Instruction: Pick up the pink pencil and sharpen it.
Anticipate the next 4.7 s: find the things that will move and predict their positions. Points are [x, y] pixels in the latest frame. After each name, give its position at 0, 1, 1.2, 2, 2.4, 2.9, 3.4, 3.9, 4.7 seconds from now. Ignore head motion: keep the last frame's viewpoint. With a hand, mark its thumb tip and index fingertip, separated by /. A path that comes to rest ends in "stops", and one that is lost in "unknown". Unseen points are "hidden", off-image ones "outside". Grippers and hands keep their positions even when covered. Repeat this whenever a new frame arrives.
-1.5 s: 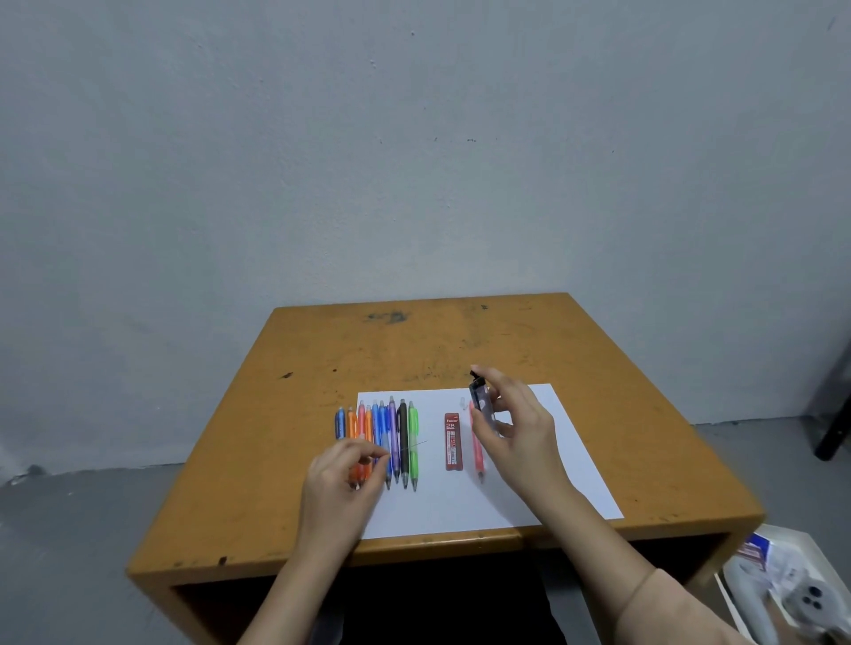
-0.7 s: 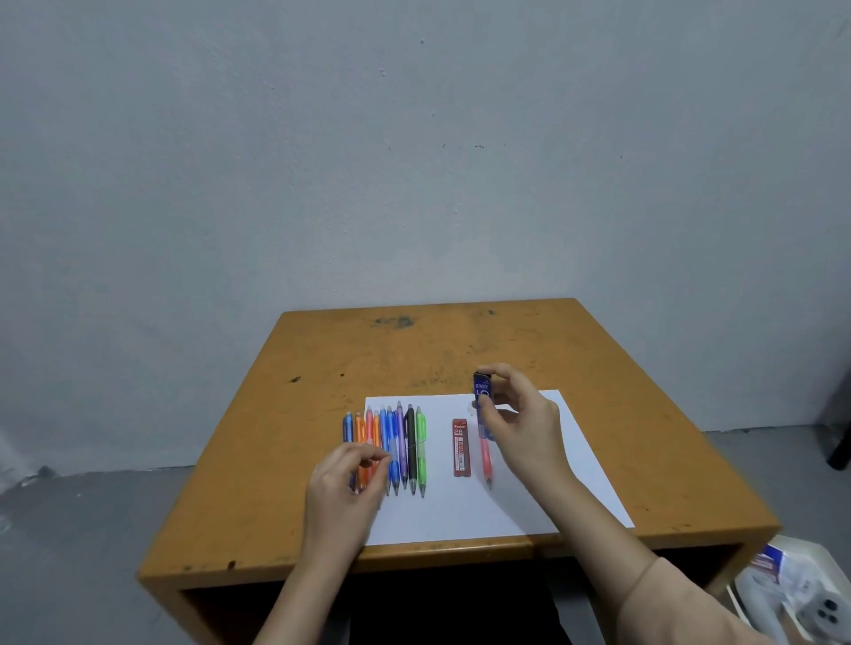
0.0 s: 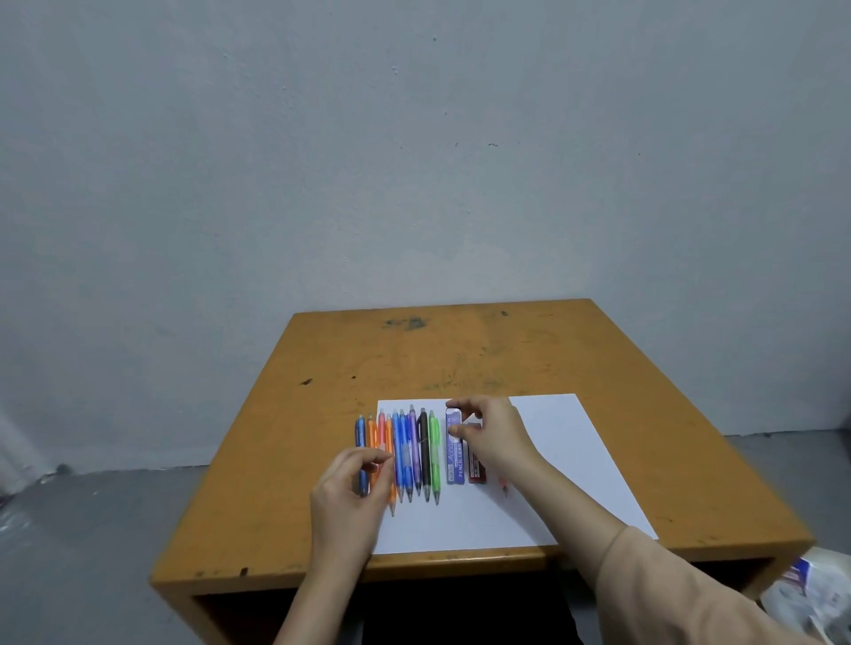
pink mechanical pencil: [504, 481] [504, 481] [504, 481] [505, 421] [492, 429] [501, 442] [502, 447] stops
right hand: [452, 420]/[445, 400] [466, 406]/[457, 389] [485, 415]/[476, 398] [494, 411]/[500, 398] [472, 420]/[457, 400] [454, 438]/[437, 428] [453, 449]/[434, 441] stops

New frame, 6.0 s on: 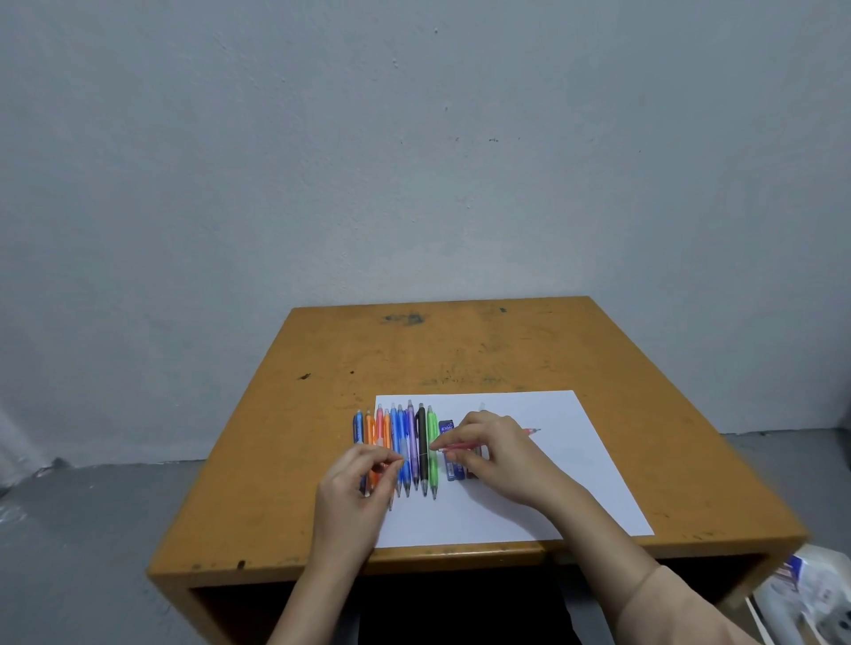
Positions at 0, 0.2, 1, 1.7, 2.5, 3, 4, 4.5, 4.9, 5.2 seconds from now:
pink mechanical pencil: [484, 440] [485, 439] [485, 440] [484, 443] [475, 442] [465, 440] [428, 392] [413, 424] [410, 433] [401, 431]
left hand: [400, 466]/[402, 456] [401, 466]/[405, 457] [397, 467]/[400, 453] [399, 468]/[402, 456] [401, 465]/[391, 432] [401, 469]/[395, 431] [407, 471]/[395, 425] [406, 468]/[399, 431] [396, 464]/[394, 437] [393, 462]/[388, 431]
right hand: [444, 446]/[426, 440] [445, 445]/[425, 437] [444, 447]/[432, 434] [442, 448]/[431, 436] [432, 438]/[427, 412] [423, 435]/[419, 409] [426, 385]/[417, 379] [434, 390]/[428, 381] [429, 403]/[426, 392] [470, 385]/[471, 373]

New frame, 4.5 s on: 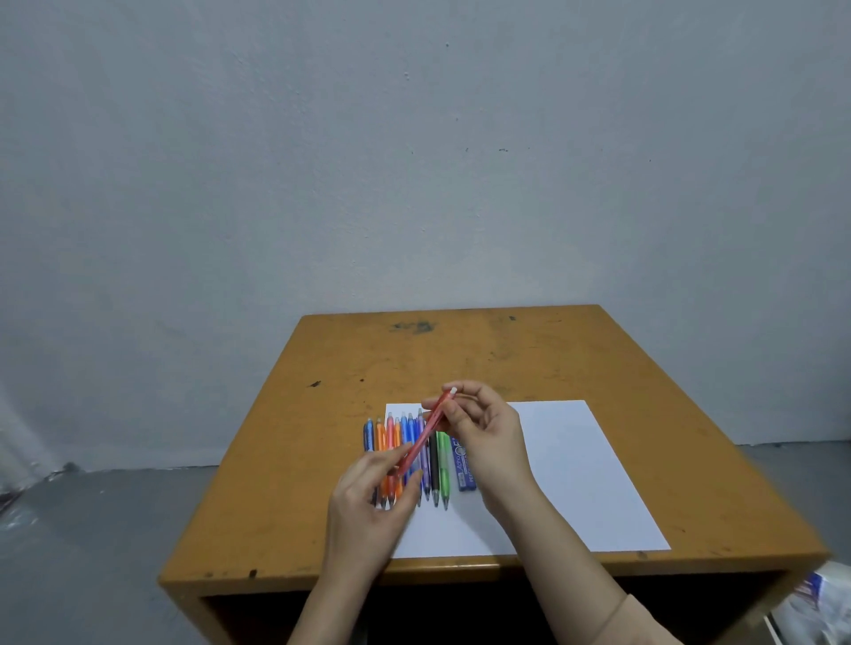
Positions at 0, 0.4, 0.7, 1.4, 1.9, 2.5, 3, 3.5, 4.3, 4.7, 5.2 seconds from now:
pink mechanical pencil: [425, 434] [421, 442] [412, 440] [415, 441] [419, 444] stops
small white pencil eraser: hidden hidden hidden [495, 420] [497, 406] [461, 406] stops
right hand: [447, 400]/[440, 390] [441, 412]/[438, 402] [482, 395]/[483, 383] [504, 416]/[496, 416] [499, 405]/[498, 403] [466, 406]/[462, 401] [468, 409]/[464, 404] [466, 411]/[465, 406] [483, 427]/[466, 410] [507, 405]/[494, 389] [498, 415]/[482, 411]

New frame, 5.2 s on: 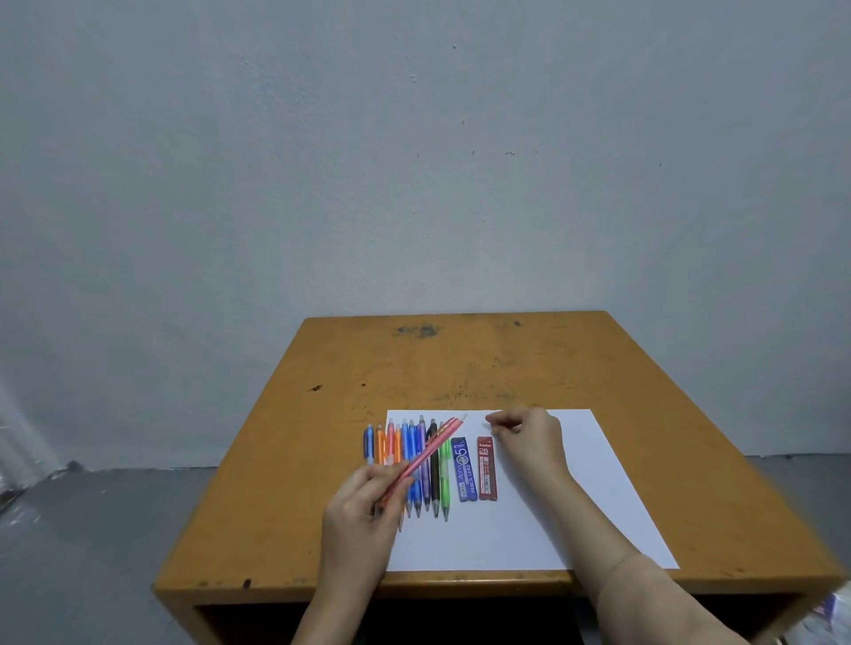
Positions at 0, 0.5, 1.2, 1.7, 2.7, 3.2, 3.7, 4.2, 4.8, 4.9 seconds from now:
pink mechanical pencil: [423, 456] [422, 458] [421, 459] [426, 460] [505, 426] [515, 440] [508, 447] [506, 452] [507, 443] [507, 442]
clear cap of pink pencil: [489, 424] [485, 406] [470, 411] [470, 418] [541, 376] [560, 403] [553, 414] [551, 420] [546, 404] [545, 392]
left hand: [408, 487]/[405, 456] [408, 488]/[405, 457] [408, 490]/[406, 458] [410, 488]/[408, 456] [459, 454]/[466, 461] [430, 452]/[475, 484] [406, 454]/[469, 484] [401, 456]/[469, 487] [414, 456]/[467, 475] [438, 465]/[471, 472]
right hand: [501, 424]/[485, 419] [491, 407]/[484, 395] [475, 413]/[471, 400] [472, 420]/[470, 406] [525, 385]/[505, 383] [558, 391]/[540, 430] [546, 405]/[534, 439] [544, 410]/[535, 443] [536, 386]/[527, 420] [521, 389]/[519, 408]

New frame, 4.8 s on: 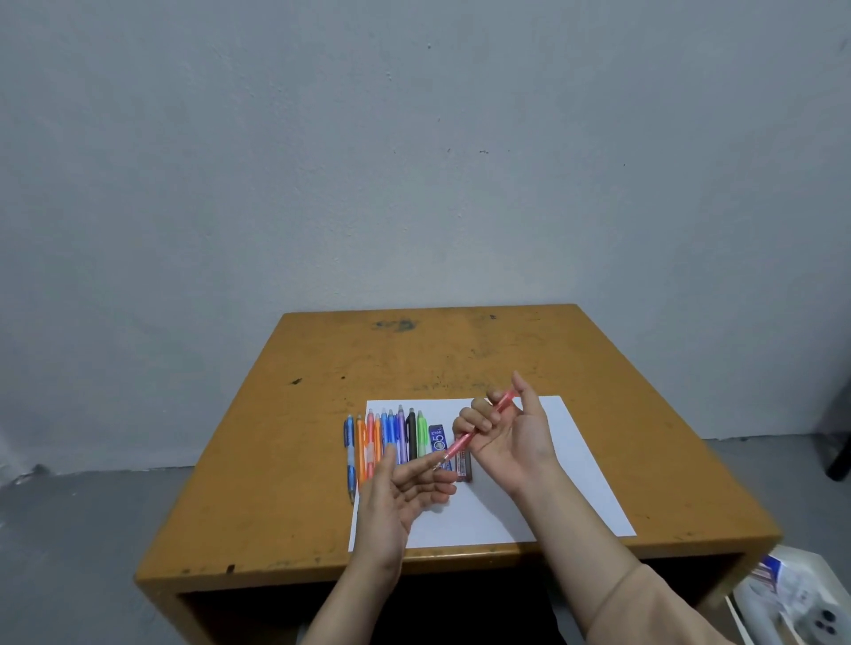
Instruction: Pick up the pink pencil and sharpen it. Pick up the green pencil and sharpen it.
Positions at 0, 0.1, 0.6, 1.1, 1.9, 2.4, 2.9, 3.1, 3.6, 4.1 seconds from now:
pink mechanical pencil: [480, 424] [483, 422] [491, 405] [484, 413] [504, 416] [521, 412] stops
clear cap of pink pencil: [516, 388] [516, 376] [509, 358] [482, 344] [499, 366] [514, 375] stops
left hand: [393, 439]/[444, 456] [415, 447]/[447, 453] [452, 454]/[446, 434] [453, 457]/[444, 432] [352, 432]/[337, 408] [341, 433]/[322, 415] stops
right hand: [507, 372]/[498, 403] [493, 374]/[492, 393] [472, 376]/[461, 352] [463, 385]/[488, 333] [498, 395]/[499, 363] [515, 398]/[513, 377] [520, 398]/[511, 392] [521, 402]/[517, 410] [498, 392]/[490, 377] [424, 411]/[424, 392]

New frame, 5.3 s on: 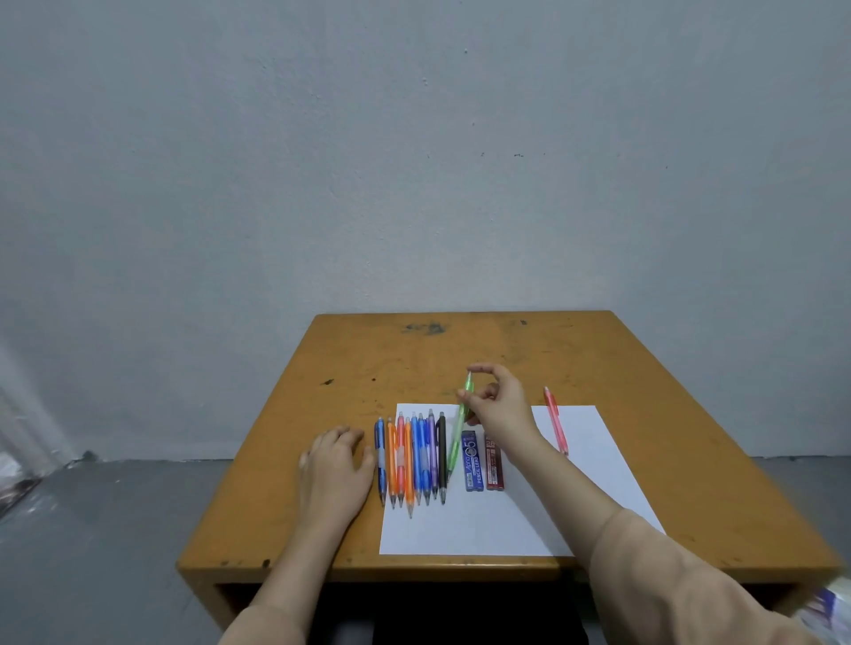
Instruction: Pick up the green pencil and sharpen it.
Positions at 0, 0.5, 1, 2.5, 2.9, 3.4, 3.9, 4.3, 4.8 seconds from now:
green mechanical pencil: [460, 423] [461, 430] [453, 432] [439, 429] [440, 429] [440, 430] [442, 433] [445, 434] [438, 430]
clear cap of green pencil: [471, 375] [496, 388] [495, 407] [506, 409] [500, 425] [494, 430] [496, 431] stops
left hand: [371, 435]/[358, 418] [427, 447]/[421, 425] [433, 455]/[430, 437] [409, 454]/[409, 433] stops
right hand: [457, 392]/[466, 369] [473, 402]/[492, 380] [485, 411]/[490, 399] [512, 402]/[509, 399] [513, 424]/[499, 416] [506, 431]/[498, 419] [500, 426]/[494, 407] [490, 415]/[484, 413] [519, 405]/[510, 404]

